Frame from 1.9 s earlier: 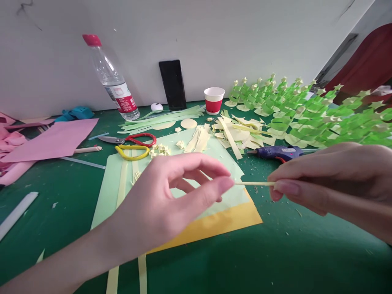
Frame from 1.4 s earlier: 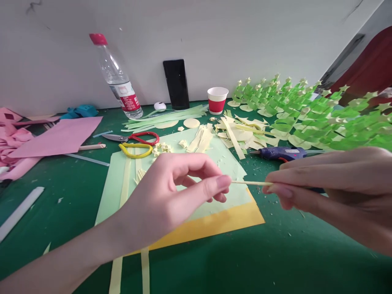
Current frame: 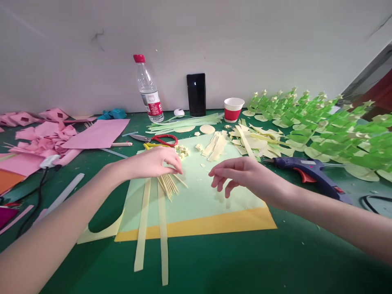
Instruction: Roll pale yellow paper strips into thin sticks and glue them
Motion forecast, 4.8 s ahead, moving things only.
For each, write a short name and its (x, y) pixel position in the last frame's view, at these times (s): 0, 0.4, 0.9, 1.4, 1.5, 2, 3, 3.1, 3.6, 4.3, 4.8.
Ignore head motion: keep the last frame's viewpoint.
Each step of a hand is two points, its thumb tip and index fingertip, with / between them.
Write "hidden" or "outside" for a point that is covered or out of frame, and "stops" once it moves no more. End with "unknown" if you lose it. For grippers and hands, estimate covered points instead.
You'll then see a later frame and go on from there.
left hand: (182, 173)/(185, 182) (258, 190)/(246, 192) (257, 170)/(260, 165) (261, 170)/(284, 191) (262, 169)/(286, 191) (263, 169)/(275, 178) (268, 167)/(261, 184) (265, 166)/(260, 182) (251, 163)/(243, 184) (281, 175)/(274, 197) (268, 183)/(255, 208)
right hand: (211, 171)/(208, 181) (236, 152)/(235, 161) (255, 164)/(254, 172) (266, 174)/(271, 185) (273, 172)/(274, 189) (271, 166)/(262, 195) (264, 172)/(263, 204) (262, 173)/(261, 204) (262, 184)/(304, 211) (273, 203)/(298, 221) (262, 218)/(290, 224)

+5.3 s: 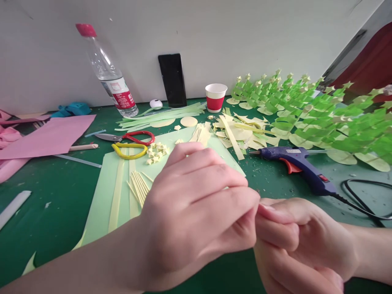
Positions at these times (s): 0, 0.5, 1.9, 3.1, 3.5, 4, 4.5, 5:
pale yellow paper strip: hidden hidden (199, 143) (224, 165) (236, 189) (235, 184) (234, 187) (233, 192)
left hand: (258, 189)/(256, 219) (265, 198)/(266, 212) (193, 149)/(185, 162) (208, 158)/(211, 165) (219, 174)/(223, 184) (195, 159)/(228, 158) (214, 182)/(224, 195) (175, 190)/(167, 201)
right hand: (251, 228)/(283, 250) (253, 202)/(291, 232) (231, 163)/(259, 174) (249, 154)/(239, 164) (230, 179)/(229, 182) (230, 183)/(237, 197) (228, 183)/(233, 198) (230, 189)/(239, 208)

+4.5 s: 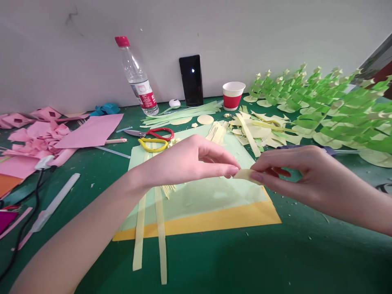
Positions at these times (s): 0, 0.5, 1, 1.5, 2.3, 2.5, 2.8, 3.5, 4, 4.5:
pale yellow paper strip: (252, 176) (252, 180) (245, 181) (245, 181) (246, 180) (246, 180) (249, 182) (263, 177) (264, 208) (273, 197)
left hand: (234, 170)/(243, 181) (197, 177)/(190, 186) (167, 184)/(164, 190) (170, 184)/(166, 190) (173, 179)/(170, 186) (173, 178)/(170, 186) (203, 173)/(203, 176) (257, 178)/(255, 179) (254, 194)/(252, 203) (257, 178)/(270, 186)
right hand: (247, 172)/(251, 187) (249, 177)/(257, 195) (241, 179)/(247, 193) (242, 182)/(250, 196) (242, 181)/(250, 196) (244, 179)/(249, 194) (246, 181)/(257, 199) (257, 177)/(268, 197) (257, 185)/(260, 201) (264, 185)/(272, 191)

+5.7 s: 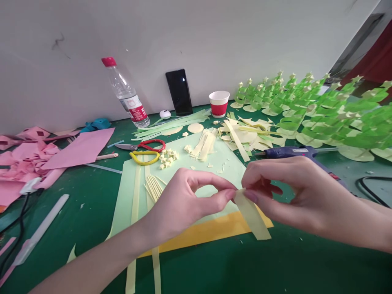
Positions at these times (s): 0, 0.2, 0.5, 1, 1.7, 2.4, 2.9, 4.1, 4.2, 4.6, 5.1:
pale yellow paper strip: (252, 215) (249, 212) (246, 224) (243, 225) (244, 214) (236, 231) (227, 233) (235, 227) (236, 236) (231, 249) (232, 242)
left hand: (235, 193)/(246, 204) (238, 197)/(243, 204) (245, 207)/(239, 210) (244, 204)/(239, 207) (242, 201)/(246, 203) (256, 229)/(236, 224) (251, 217)/(241, 225) (250, 213)/(257, 223) (248, 212)/(262, 232) (259, 234)/(266, 246) (261, 224)/(266, 237)
right hand: (245, 188)/(249, 206) (245, 188)/(250, 205) (246, 197)/(247, 215) (249, 197)/(247, 215) (251, 196)/(254, 214) (253, 210)/(251, 231) (248, 203)/(246, 223) (245, 201)/(248, 215) (245, 202)/(248, 215) (233, 204)/(241, 207) (241, 204)/(249, 221)

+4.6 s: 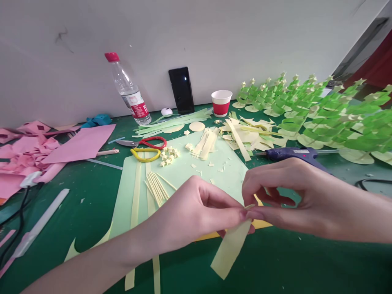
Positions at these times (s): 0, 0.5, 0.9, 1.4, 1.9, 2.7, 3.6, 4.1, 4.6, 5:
pale yellow paper strip: (232, 245) (233, 238) (229, 233) (227, 239) (229, 248) (231, 251) (245, 252) (242, 249) (241, 241) (248, 241)
left hand: (260, 231)/(267, 242) (262, 222)/(267, 234) (258, 228)/(260, 228) (263, 227)/(261, 227) (262, 225)/(260, 223) (270, 227)/(274, 226) (275, 239)/(266, 235) (277, 249)/(267, 237) (277, 248)/(259, 234) (271, 237)/(265, 237)
right hand: (235, 201)/(242, 205) (242, 202)/(249, 219) (246, 205)/(246, 220) (244, 199)/(244, 218) (242, 203)/(245, 217) (243, 208)/(253, 224) (253, 206)/(256, 221) (255, 207)/(263, 224) (256, 204)/(260, 218) (261, 205)/(259, 216)

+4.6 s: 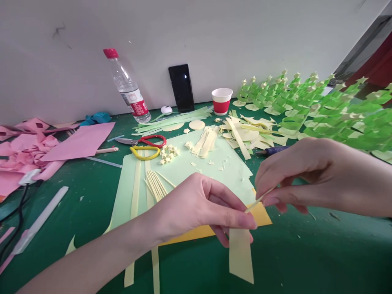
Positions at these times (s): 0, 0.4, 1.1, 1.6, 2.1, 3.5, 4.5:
pale yellow paper strip: (241, 238) (248, 239) (247, 227) (252, 199) (230, 188) (216, 186) (240, 170)
left hand: (276, 246)/(259, 232) (271, 235)/(265, 235) (273, 238)/(262, 238) (272, 226)/(262, 227) (282, 238)/(264, 235) (249, 200)/(246, 207) (211, 162)/(208, 196)
right hand: (256, 202)/(259, 216) (261, 203)/(259, 213) (261, 195)/(264, 209) (256, 171)/(253, 170) (243, 197)/(244, 210) (240, 202)/(261, 228) (272, 175)/(294, 203)

